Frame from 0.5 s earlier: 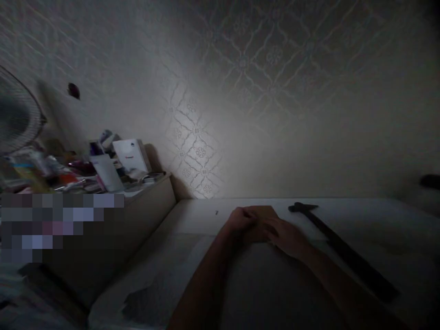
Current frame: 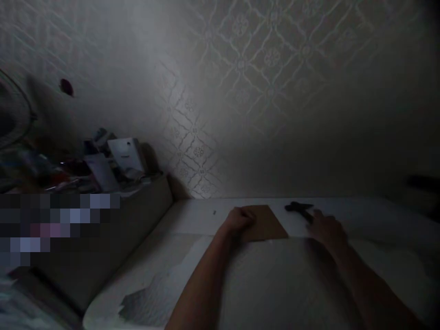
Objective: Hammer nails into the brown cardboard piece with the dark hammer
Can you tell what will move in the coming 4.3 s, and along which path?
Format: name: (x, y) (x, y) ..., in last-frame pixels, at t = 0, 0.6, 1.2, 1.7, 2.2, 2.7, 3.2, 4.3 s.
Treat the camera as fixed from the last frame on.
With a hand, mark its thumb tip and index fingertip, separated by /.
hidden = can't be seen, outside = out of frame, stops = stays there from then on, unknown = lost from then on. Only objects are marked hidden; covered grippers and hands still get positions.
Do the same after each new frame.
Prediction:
dark hammer: (326, 232) (298, 224) (295, 226) stops
left hand: (252, 222)/(255, 223) (251, 227)/(251, 220) stops
right hand: (309, 223)/(312, 217) (287, 221)/(277, 212) (284, 225)/(273, 216) stops

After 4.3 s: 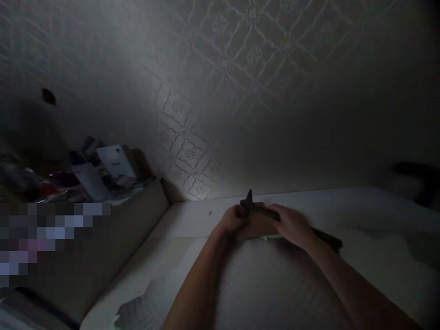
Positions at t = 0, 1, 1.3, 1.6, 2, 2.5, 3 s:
left hand: (245, 223)/(246, 215) (246, 223)/(248, 214) (246, 223)/(248, 216) (246, 222)/(248, 214) (244, 224)/(246, 215) (244, 225)/(248, 215) (231, 211)/(232, 208)

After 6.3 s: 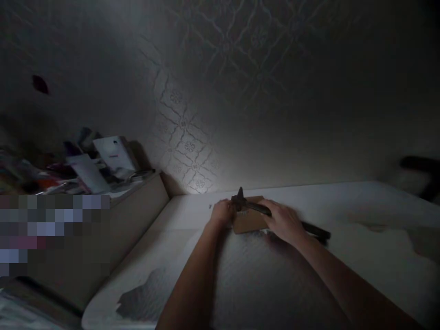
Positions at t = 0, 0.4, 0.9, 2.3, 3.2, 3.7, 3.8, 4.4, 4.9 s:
dark hammer: (276, 215) (283, 212) (284, 215) (309, 217) (310, 219) (311, 224) stops
right hand: (266, 214)/(257, 206) (270, 212)/(260, 204) (273, 213)/(263, 205) (298, 208)/(295, 204) (298, 209)/(297, 208) (260, 215)/(253, 206) (256, 219)/(251, 211) (254, 238)/(258, 224) (254, 237)/(256, 220)

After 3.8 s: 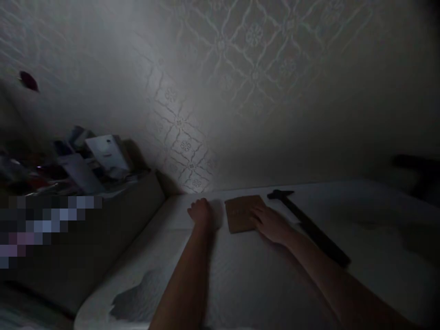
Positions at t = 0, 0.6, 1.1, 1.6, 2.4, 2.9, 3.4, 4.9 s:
dark hammer: (305, 222) (305, 222) (305, 222) (305, 222) (305, 222) (305, 222) (306, 219) (285, 211)
left hand: (206, 206)/(206, 207) (208, 205)/(206, 206) (249, 211)/(248, 215) (249, 215)/(248, 218) stops
right hand: (252, 218)/(248, 210) (250, 237)/(254, 223) (250, 236)/(252, 219) (250, 236)/(252, 220) (250, 237)/(252, 220) (251, 236)/(252, 220) (288, 210)/(287, 200) (272, 212)/(262, 199)

